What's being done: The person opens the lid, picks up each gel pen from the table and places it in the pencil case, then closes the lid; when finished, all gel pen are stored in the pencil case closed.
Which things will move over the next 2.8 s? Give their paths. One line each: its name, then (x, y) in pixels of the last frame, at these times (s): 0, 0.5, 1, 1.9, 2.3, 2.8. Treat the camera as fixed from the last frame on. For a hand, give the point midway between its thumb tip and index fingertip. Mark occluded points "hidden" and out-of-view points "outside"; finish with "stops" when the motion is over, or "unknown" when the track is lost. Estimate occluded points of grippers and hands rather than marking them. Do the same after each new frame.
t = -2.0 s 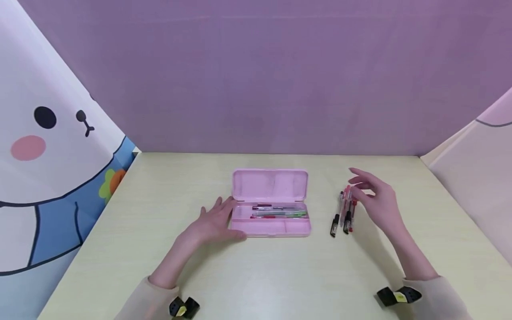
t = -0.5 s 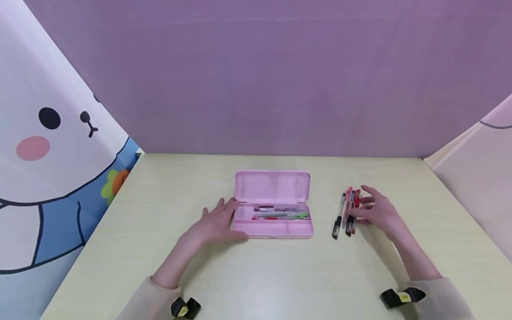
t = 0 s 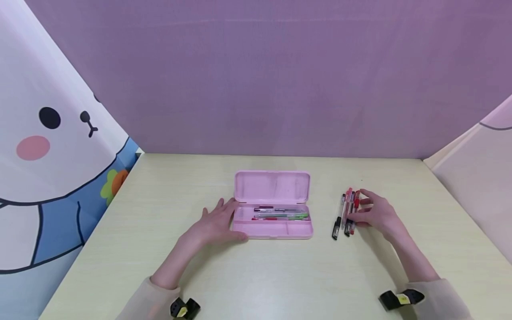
red gel pen: (355, 212) (356, 211) (359, 207) (344, 190) (323, 183) (298, 182)
right hand: (354, 203) (356, 206) (360, 201) (342, 185) (321, 177) (295, 179)

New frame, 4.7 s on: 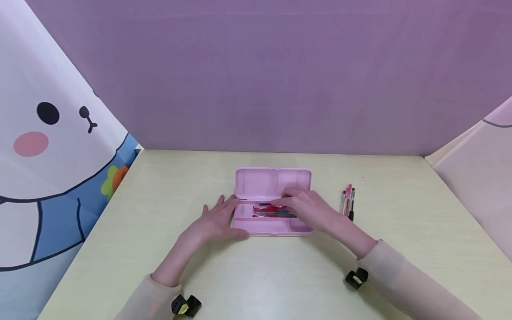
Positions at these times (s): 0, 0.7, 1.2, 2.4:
right hand: (277, 207) (311, 186) (344, 185) (350, 199)

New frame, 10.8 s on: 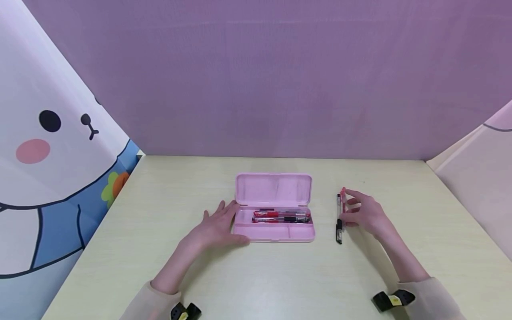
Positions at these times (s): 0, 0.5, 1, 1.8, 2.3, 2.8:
pink gel pen: (344, 210) (344, 210) (344, 210) (345, 205) (345, 192) (329, 179)
right hand: (341, 205) (341, 206) (342, 206) (346, 204) (345, 190) (327, 177)

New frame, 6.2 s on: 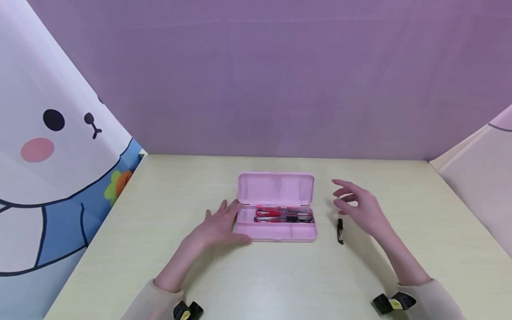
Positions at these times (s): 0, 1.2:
right hand: (332, 191) (337, 205)

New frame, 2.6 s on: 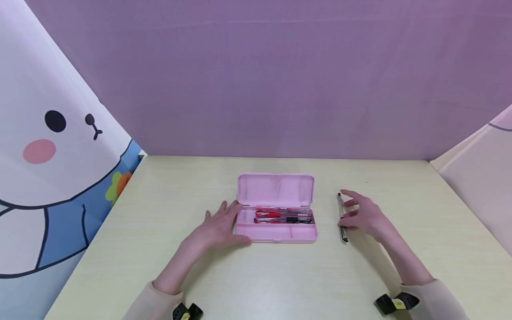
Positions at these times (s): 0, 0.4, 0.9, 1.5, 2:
black gel pen: (342, 218) (343, 215) (342, 205) (314, 190) (288, 198)
right hand: (341, 208) (342, 207) (340, 197) (311, 186) (285, 197)

